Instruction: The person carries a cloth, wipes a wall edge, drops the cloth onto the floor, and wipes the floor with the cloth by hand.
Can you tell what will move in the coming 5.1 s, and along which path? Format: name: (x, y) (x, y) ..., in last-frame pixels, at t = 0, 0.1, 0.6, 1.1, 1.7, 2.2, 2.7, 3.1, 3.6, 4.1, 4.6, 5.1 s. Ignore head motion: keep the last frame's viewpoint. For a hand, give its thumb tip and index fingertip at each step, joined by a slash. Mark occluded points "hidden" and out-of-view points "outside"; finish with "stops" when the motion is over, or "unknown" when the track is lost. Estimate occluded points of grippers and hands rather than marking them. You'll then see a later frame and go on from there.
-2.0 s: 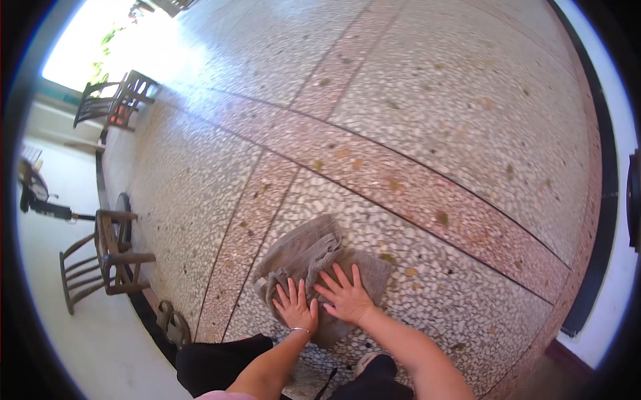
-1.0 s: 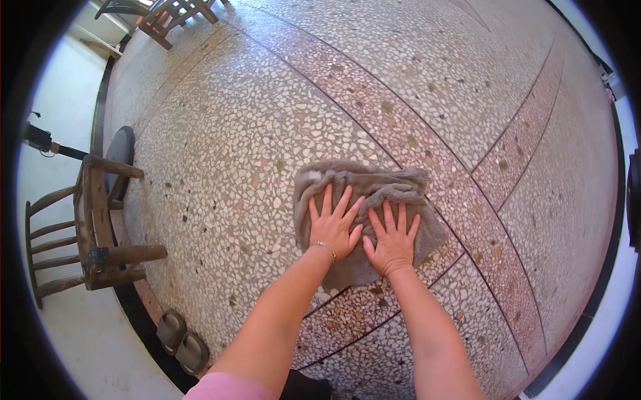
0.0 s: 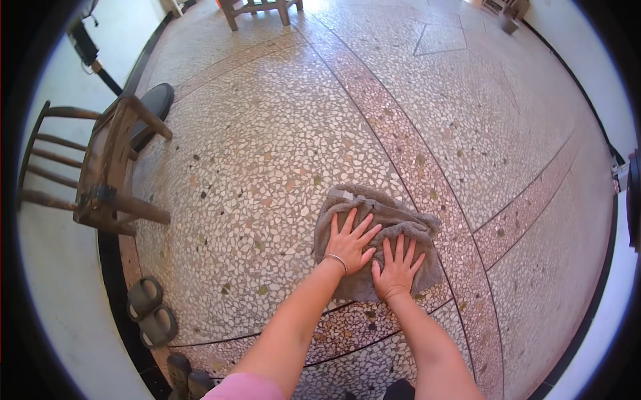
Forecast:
gray-brown cloth: (375, 242) (368, 247) (271, 322) (223, 273) (210, 292) (219, 345) (210, 304) (233, 333) (224, 298) (213, 250) (269, 321) (284, 227)
left hand: (372, 251)/(378, 226) (363, 258)/(367, 232) (276, 345)/(261, 323) (227, 281)/(210, 264) (218, 309)/(204, 289) (234, 363)/(218, 346) (218, 310)/(206, 292) (248, 352)/(232, 334) (230, 302)/(214, 284) (216, 246)/(203, 228) (287, 340)/(274, 318) (297, 232)/(285, 210)
right hand: (372, 264)/(386, 239) (365, 269)/(378, 244) (283, 352)/(273, 328) (231, 286)/(218, 265) (222, 319)/(214, 297) (242, 372)/(228, 355) (237, 329)/(227, 308) (272, 362)/(260, 342) (242, 307)/(233, 285) (225, 254)/(218, 232) (301, 343)/(288, 322) (306, 230)/(300, 207)

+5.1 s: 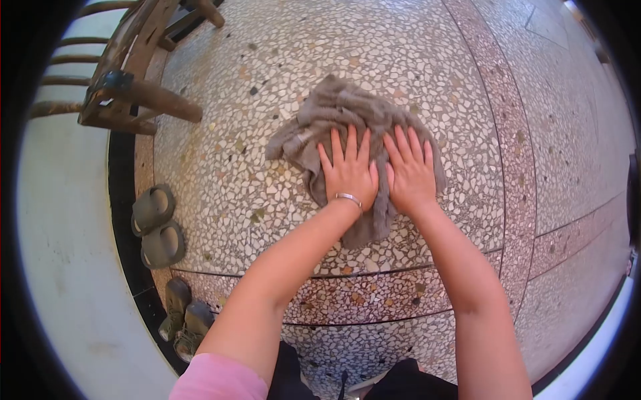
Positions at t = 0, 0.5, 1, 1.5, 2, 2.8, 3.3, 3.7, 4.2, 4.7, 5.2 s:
gray-brown cloth: (359, 155) (362, 154) (362, 256) (411, 289) (425, 286) (524, 206) (525, 206) (519, 251) (471, 324) (529, 304) (544, 292)
left hand: (372, 166)/(366, 133) (373, 188)/(369, 154) (365, 289)/(368, 257) (401, 318)/(412, 294) (415, 293)/(419, 268) (520, 201)/(527, 178) (520, 202)/(527, 178) (509, 262)/(524, 243) (450, 348)/(470, 340) (521, 312)/(536, 303) (540, 300)/(552, 290)
right hand: (387, 167)/(387, 137) (386, 192)/(390, 160) (376, 303)/(383, 276) (445, 309)/(450, 288) (437, 302)/(456, 282) (532, 204)/(543, 188) (533, 205)/(544, 191) (516, 272)/(533, 259) (457, 348)/(476, 341) (527, 313)/(539, 309) (547, 299)/(556, 296)

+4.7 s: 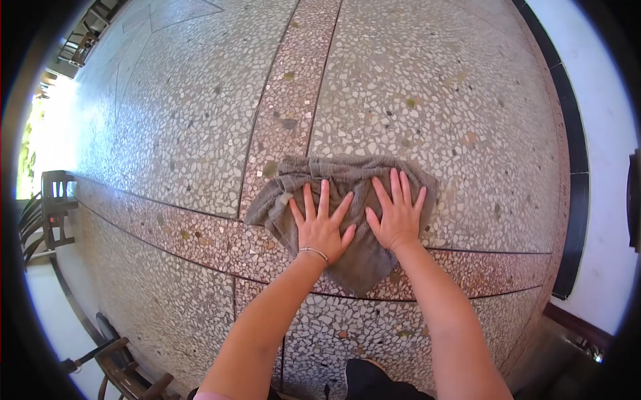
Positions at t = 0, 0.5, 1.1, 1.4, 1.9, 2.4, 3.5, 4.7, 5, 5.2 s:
gray-brown cloth: (346, 214) (350, 167) (405, 289) (442, 240) (468, 194) (457, 190) (240, 204) (207, 114) (173, 170) (176, 245)
left hand: (351, 232)/(350, 199) (359, 179)/(353, 148) (407, 318)/(420, 294) (443, 262)/(457, 237) (470, 209)/(477, 183) (462, 222)/(466, 194) (238, 243)/(226, 215) (201, 127)/(200, 107) (173, 189)/(164, 169) (196, 274)/(179, 263)
right hand: (369, 210)/(377, 178) (373, 154)/(379, 126) (424, 311)/(440, 290) (457, 249)/(473, 228) (482, 195)/(494, 178) (482, 195)/(493, 178) (251, 214)/(244, 186) (225, 122)/(224, 98) (186, 177)/(178, 153) (185, 255)/(171, 241)

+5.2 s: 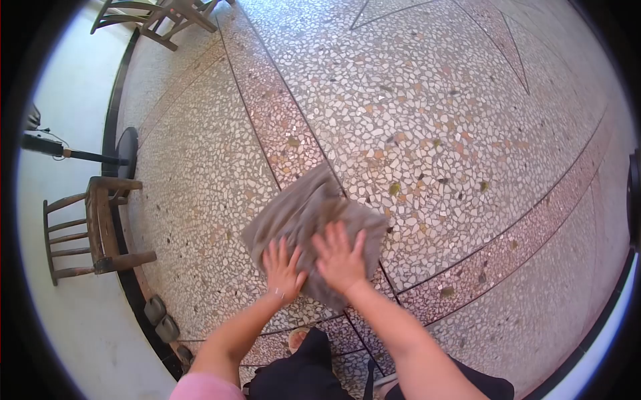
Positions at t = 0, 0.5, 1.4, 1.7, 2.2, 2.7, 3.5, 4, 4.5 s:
gray-brown cloth: (314, 236) (319, 197) (333, 207) (338, 269) (362, 162) (371, 147) (480, 169) (486, 215) (505, 269)
left hand: (307, 273)/(299, 248) (320, 219)/(305, 196) (336, 250)/(335, 221) (339, 314)/(340, 289) (371, 184)/(363, 152) (376, 174)/(370, 142) (480, 194)/(483, 159) (469, 255)/(485, 222) (485, 302)/(505, 275)
right hand: (320, 261)/(319, 235) (330, 202)/(324, 176) (350, 234)/(352, 207) (355, 299)/(353, 275) (378, 162)/(376, 135) (388, 157)/(394, 132) (492, 168)/(500, 148) (492, 241)/(507, 222) (511, 282)/(526, 265)

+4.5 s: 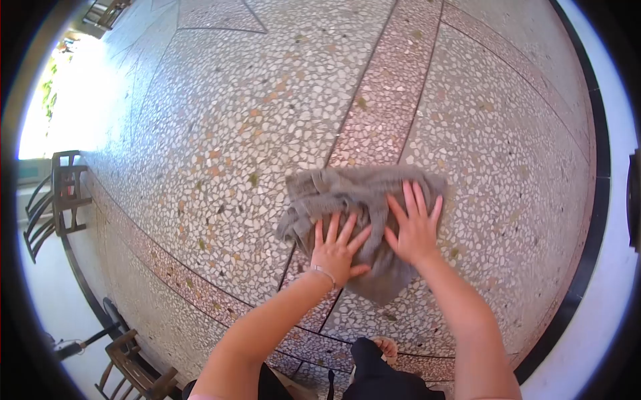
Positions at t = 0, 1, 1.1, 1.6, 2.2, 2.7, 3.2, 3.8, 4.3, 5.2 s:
gray-brown cloth: (361, 224) (433, 270) (443, 296) (475, 203) (471, 173) (437, 223) (399, 98) (229, 180) (209, 106) (205, 97)
left hand: (367, 271)/(370, 229) (416, 319)/(437, 288) (420, 334)/(444, 308) (471, 243)/(474, 206) (461, 219)/(458, 180) (410, 270)/(426, 235) (387, 133)/(390, 94) (229, 227)/(216, 195) (205, 135)/(198, 112) (217, 112)/(197, 109)
right hand: (386, 229)/(390, 198) (445, 306)/(464, 289) (448, 325)/(469, 312) (490, 201)/(507, 188) (484, 171)/(499, 152) (437, 242)/(457, 219) (407, 103)/(423, 84) (232, 184)/(232, 160) (219, 103)/(223, 82) (206, 89)/(202, 76)

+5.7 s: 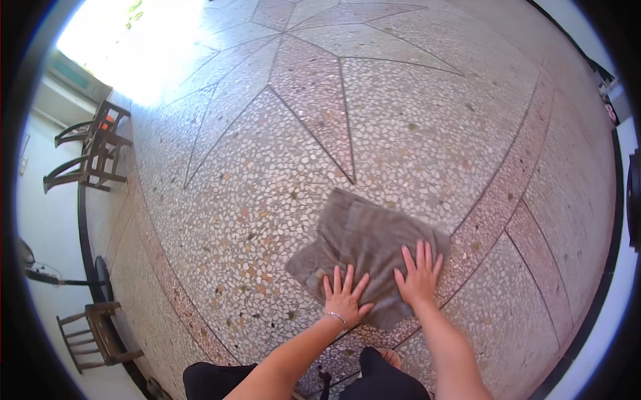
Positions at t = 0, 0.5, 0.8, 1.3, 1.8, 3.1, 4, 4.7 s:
gray-brown cloth: (369, 256) (427, 289) (448, 243) (350, 254) (344, 202) (484, 243) (506, 223) (421, 249)
left hand: (371, 304)/(365, 274) (415, 317)/(427, 290) (442, 272)/(450, 242) (351, 294)/(333, 267) (340, 222)/(316, 199) (463, 270)/(475, 246) (486, 236)/(489, 213) (401, 292)/(398, 256)
right hand: (396, 273)/(406, 249) (443, 297)/(466, 282) (466, 242)/(483, 223) (357, 250)/(366, 222) (356, 193)/(365, 167) (495, 239)/(513, 228) (525, 225)/(539, 224) (438, 257)/(462, 246)

